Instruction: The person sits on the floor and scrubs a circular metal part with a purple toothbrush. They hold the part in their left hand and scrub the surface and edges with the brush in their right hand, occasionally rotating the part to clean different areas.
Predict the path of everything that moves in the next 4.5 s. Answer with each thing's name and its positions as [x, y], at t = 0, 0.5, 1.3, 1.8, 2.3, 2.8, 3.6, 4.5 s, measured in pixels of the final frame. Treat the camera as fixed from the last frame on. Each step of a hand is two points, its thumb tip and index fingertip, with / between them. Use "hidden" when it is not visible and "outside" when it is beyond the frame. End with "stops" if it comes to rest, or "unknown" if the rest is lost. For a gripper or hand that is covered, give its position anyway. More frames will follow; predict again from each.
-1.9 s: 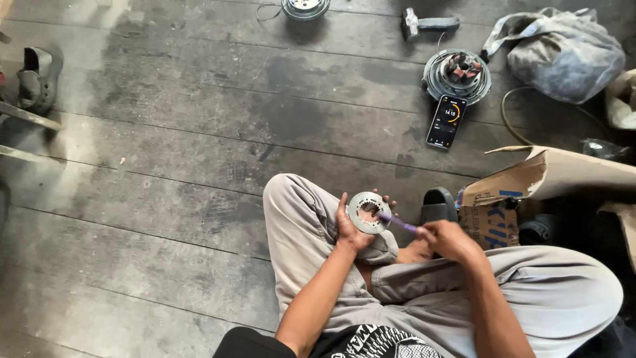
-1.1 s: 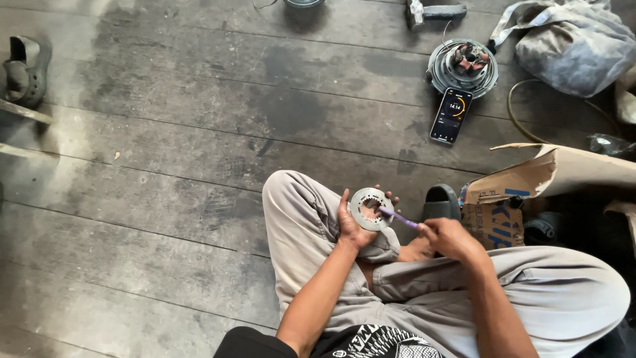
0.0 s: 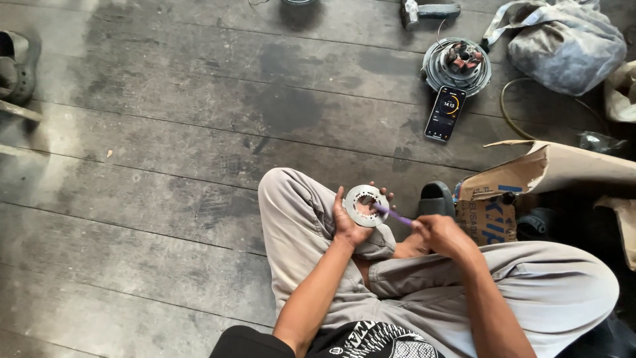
right hand: [416, 227]/[415, 232] [408, 231]/[410, 241] [409, 235]/[409, 244] [412, 234]/[410, 243] [416, 229]/[416, 234] [419, 225]/[418, 229] [416, 230]/[417, 236] [421, 230]/[421, 237]

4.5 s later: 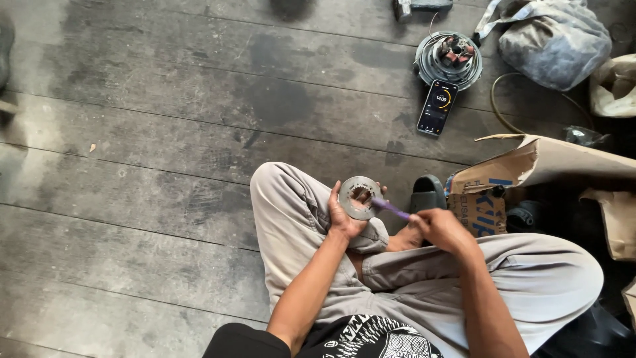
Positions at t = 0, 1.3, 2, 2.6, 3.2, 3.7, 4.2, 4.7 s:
circular slotted metal plate: [360, 198] [360, 197] [360, 199] [380, 189] [488, 118] [391, 141] [375, 164] [381, 162]
purple toothbrush: [400, 213] [397, 213] [395, 216] [415, 209] [523, 146] [436, 150] [410, 158] [422, 164]
left hand: [337, 177]/[361, 183] [337, 177]/[362, 181] [338, 180]/[362, 182] [357, 171]/[381, 170] [455, 93]/[472, 101] [381, 108]/[390, 124] [357, 142]/[373, 149] [364, 140]/[377, 148]
right hand: [413, 220]/[413, 227] [410, 219]/[409, 226] [407, 225]/[406, 230] [432, 218]/[430, 220] [549, 162]/[535, 170] [456, 167]/[453, 170] [425, 168]/[425, 173] [439, 174]/[438, 173]

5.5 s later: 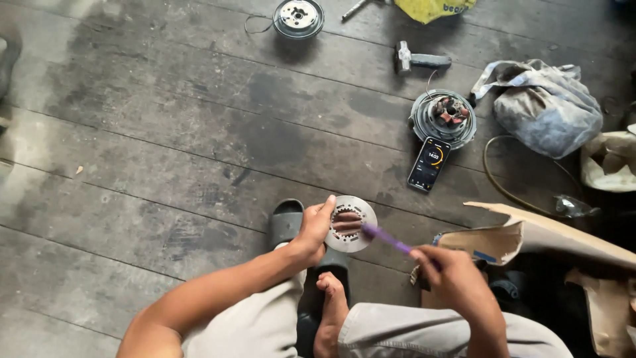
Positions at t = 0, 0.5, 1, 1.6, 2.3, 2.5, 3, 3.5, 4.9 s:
circular slotted metal plate: [348, 224] [351, 220] [353, 220] [358, 222] [354, 221] [354, 213] [363, 217] [355, 206] [348, 201]
purple toothbrush: [399, 246] [396, 250] [407, 237] [411, 241] [407, 244] [400, 248] [395, 242] [412, 236] [406, 241]
left hand: [331, 199]/[348, 209] [338, 197]/[351, 204] [342, 196]/[354, 203] [346, 198]/[359, 208] [352, 209]/[359, 210] [348, 200]/[353, 204] [346, 192]/[372, 197] [336, 175]/[367, 174] [330, 175]/[352, 169]
right hand: [415, 262]/[414, 262] [416, 266]/[414, 261] [424, 254]/[426, 253] [426, 257]/[427, 256] [425, 264]/[427, 262] [417, 263]/[415, 264] [409, 258]/[405, 255] [431, 257]/[429, 250] [420, 261]/[417, 258]

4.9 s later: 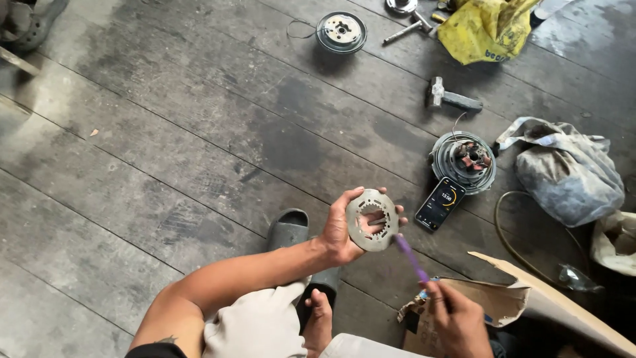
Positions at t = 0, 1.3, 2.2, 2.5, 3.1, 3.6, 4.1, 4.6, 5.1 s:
circular slotted metal plate: [372, 220] [372, 223] [354, 219] [361, 220] [368, 218] [369, 219] [366, 218] [365, 220] [368, 225]
purple toothbrush: [417, 268] [402, 274] [418, 239] [392, 255] [381, 272] [404, 267] [395, 270] [386, 273] [401, 270]
left hand: [359, 191]/[382, 189] [363, 196]/[382, 193] [340, 193]/[363, 184] [350, 195]/[369, 188] [358, 193]/[376, 187] [357, 193]/[376, 188] [355, 193]/[374, 187] [355, 195]/[373, 189] [357, 199]/[376, 195]
right hand: [429, 292]/[426, 288] [418, 297]/[414, 292] [435, 260]/[433, 262] [403, 272]/[393, 274] [394, 294]/[389, 296] [415, 287]/[408, 287] [408, 290]/[401, 289] [397, 293]/[391, 297] [413, 293]/[410, 291]

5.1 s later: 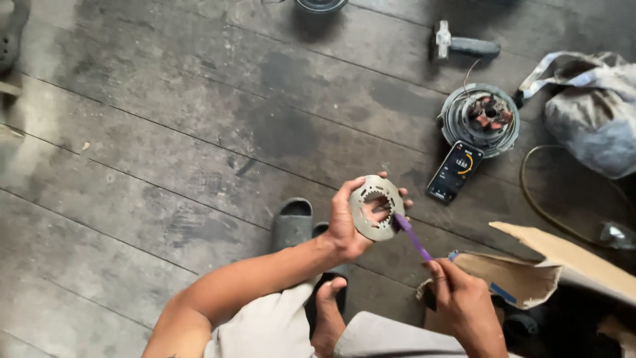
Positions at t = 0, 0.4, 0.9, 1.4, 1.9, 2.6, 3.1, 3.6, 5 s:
purple toothbrush: [419, 248] [405, 255] [421, 245] [408, 269] [405, 265] [434, 253] [422, 266] [416, 259] [421, 250]
right hand: [434, 271]/[431, 268] [418, 277]/[416, 280] [435, 266]/[434, 266] [428, 291]/[424, 289] [420, 288]/[416, 293] [452, 275]/[449, 272] [448, 294]/[437, 280] [429, 282]/[423, 278] [436, 275]/[432, 269]

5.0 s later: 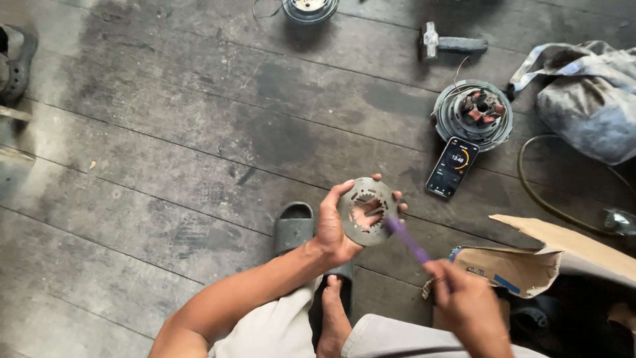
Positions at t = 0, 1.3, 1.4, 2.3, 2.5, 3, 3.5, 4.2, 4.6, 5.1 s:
purple toothbrush: [418, 253] [403, 268] [430, 254] [406, 262] [393, 265] [424, 253] [427, 257] [435, 255] [413, 266] [422, 262]
right hand: [435, 277]/[430, 271] [420, 288]/[413, 289] [445, 276]/[439, 274] [425, 285]/[418, 282] [407, 286]/[403, 292] [440, 275]/[435, 274] [444, 280]/[439, 276] [450, 281]/[447, 274] [431, 289]/[429, 288] [440, 288]/[435, 282]

